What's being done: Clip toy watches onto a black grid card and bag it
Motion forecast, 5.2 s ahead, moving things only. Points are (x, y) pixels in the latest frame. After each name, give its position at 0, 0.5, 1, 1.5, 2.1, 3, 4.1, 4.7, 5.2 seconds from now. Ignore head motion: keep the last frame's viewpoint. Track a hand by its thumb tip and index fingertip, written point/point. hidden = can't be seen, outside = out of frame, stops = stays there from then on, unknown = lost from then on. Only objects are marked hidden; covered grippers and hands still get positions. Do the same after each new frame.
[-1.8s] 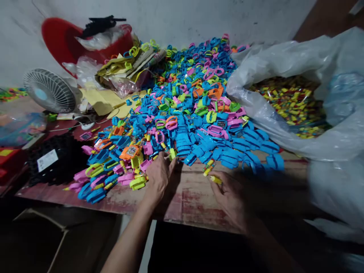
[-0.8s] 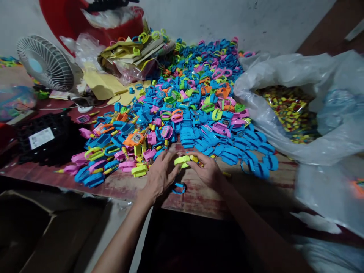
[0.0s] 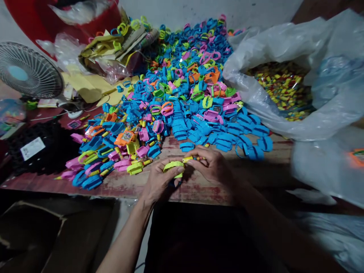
lime-yellow toy watch: (174, 168) (172, 172) (179, 181) (127, 138) hidden hidden hidden hidden hidden
small yellow-capped tube: (190, 159) (187, 164) (195, 178) (135, 133) hidden hidden hidden hidden hidden
blue toy watch: (187, 146) (187, 146) (187, 146) (187, 146) (189, 147) (175, 169) (180, 171) (182, 171) (116, 126)
small yellow-capped tube: hidden hidden (203, 153) (204, 153) (202, 156) (184, 153) (192, 156) (194, 157) (124, 114)
left hand: (184, 167)/(184, 161) (183, 172)/(182, 170) (190, 180)/(189, 182) (138, 139)/(132, 131) (196, 149)/(195, 146) (186, 164)/(182, 160) (191, 168)/(188, 165) (195, 166)/(192, 168) (133, 126)/(129, 118)
right hand: (188, 160)/(185, 161) (186, 166)/(182, 169) (194, 179)/(190, 182) (208, 150)/(203, 151) (204, 144)/(203, 147) (182, 151)/(184, 155) (189, 156)/(191, 160) (193, 157)/(195, 161) (217, 125)/(212, 125)

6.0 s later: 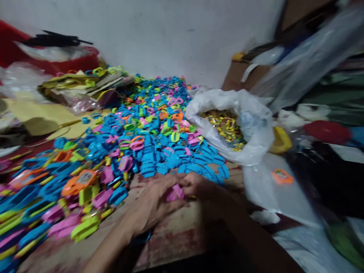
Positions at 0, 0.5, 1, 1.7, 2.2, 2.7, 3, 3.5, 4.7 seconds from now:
pink toy watch: (175, 193) (123, 172) (141, 258) (129, 226) (136, 230) (141, 230) (143, 228) (144, 228) (144, 236)
small yellow-capped tube: hidden hidden hidden hidden hidden (154, 215) (155, 214) (155, 214) (156, 222)
small yellow-capped bead tube: hidden hidden hidden hidden hidden (151, 257) (154, 271) stops
left hand: (189, 201)/(191, 179) (135, 169)/(134, 163) (155, 245)/(157, 249) (139, 215)/(139, 217) (145, 222)/(146, 218) (151, 223)/(152, 214) (154, 223)/(153, 219) (155, 223)/(154, 219) (155, 230)/(156, 228)
right hand: (178, 195)/(178, 196) (227, 127)/(229, 138) (220, 136)/(221, 138) (169, 209)/(159, 204) (162, 188)/(155, 183) (155, 214)/(154, 219) (155, 210)/(156, 217) (155, 207)/(157, 216) (155, 217)/(161, 228)

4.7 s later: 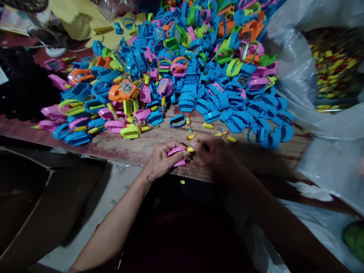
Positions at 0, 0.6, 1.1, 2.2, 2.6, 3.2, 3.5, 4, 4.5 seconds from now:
pink toy watch: (177, 155) (102, 98) (72, 67) hidden hidden hidden hidden hidden hidden
small yellow-capped tube: (191, 149) (128, 79) (82, 54) hidden hidden hidden hidden hidden hidden
pink toy watch: hidden hidden hidden hidden hidden (264, 79) (232, 94) (187, 135) (203, 142)
small yellow-capped tube: hidden hidden hidden (191, 124) (225, 122) (249, 87) (260, 98) (215, 130) (224, 135)
left hand: (190, 154)/(189, 155) (126, 84)/(120, 86) (86, 62)/(78, 62) (179, 129)/(182, 115) (191, 119)/(193, 103) (209, 125)/(216, 120) (214, 110)/(212, 99) (193, 119)/(193, 128) (205, 132)/(207, 141)
right hand: (192, 145)/(196, 156) (181, 198)/(177, 195) (181, 176)/(173, 170) (190, 125)/(188, 118) (227, 124)/(224, 116) (248, 91)/(252, 92) (242, 96)/(240, 108) (210, 133)/(201, 130) (219, 137)/(211, 132)

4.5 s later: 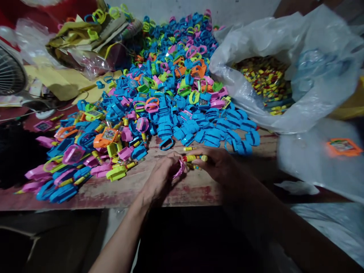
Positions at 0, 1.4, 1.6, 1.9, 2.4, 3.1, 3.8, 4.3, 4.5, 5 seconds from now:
lime-yellow toy watch: (194, 97) (194, 97) (194, 97) (194, 97) (194, 93) (169, 141) (177, 159) (167, 164) (170, 165) (178, 170)
small yellow-capped tube: hidden (197, 110) (198, 108) (200, 105) (205, 100) (187, 151) (188, 152) (186, 151) (185, 150) (189, 156)
left hand: (179, 159)/(184, 166) (137, 119)/(121, 103) (153, 123)/(149, 111) (170, 116)/(170, 110) (171, 118)/(172, 113) (162, 131)/(163, 132) (177, 157)/(178, 155) (170, 154)/(175, 155) (175, 157)/(179, 160) (182, 163)/(186, 168)
right hand: (191, 160)/(184, 157) (198, 112)/(197, 113) unknown

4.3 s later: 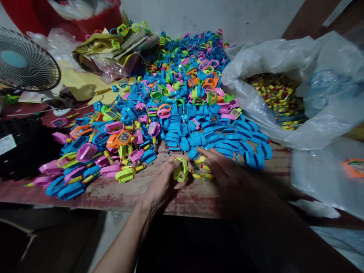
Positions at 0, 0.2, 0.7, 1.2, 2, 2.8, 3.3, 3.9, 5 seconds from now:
lime-yellow toy watch: (181, 170) (184, 171) (191, 177) (191, 182) (132, 131) hidden hidden hidden hidden
small yellow-capped tube: (200, 159) (200, 158) (203, 164) (203, 171) (140, 124) hidden hidden hidden hidden
blue toy watch: hidden hidden hidden hidden (197, 151) (197, 152) (185, 157) (191, 168) hidden
small yellow-capped tube: hidden hidden hidden hidden (202, 160) (204, 152) (197, 162) (201, 161) hidden
left hand: (184, 160)/(188, 161) (189, 164)/(192, 168) (195, 171)/(198, 176) (197, 175)/(199, 181) (147, 135)/(142, 131) (196, 155)/(195, 154) (191, 153)/(192, 153) (195, 170)/(197, 171) unknown
right hand: (207, 164)/(194, 155) (199, 159)/(192, 160) (201, 167)/(196, 166) (202, 173)/(196, 172) (209, 162)/(202, 160) (208, 154)/(200, 144) (196, 163)/(189, 153) (201, 161)/(196, 162) (199, 123)/(201, 128)

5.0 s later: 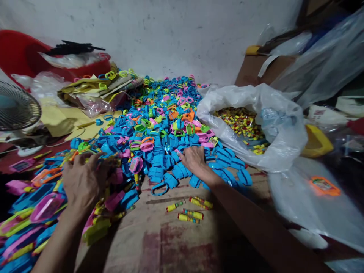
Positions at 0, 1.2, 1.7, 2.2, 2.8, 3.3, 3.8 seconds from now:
pink toy watch: (179, 154) (173, 212) (159, 191) (145, 168) (146, 198) (161, 208) (165, 213)
small yellow-capped tube: hidden (198, 195) (197, 192) (193, 190) (186, 186) (180, 182) (177, 192)
right hand: (181, 153)/(185, 158) (205, 200)/(202, 200) (198, 181)/(200, 187) unknown

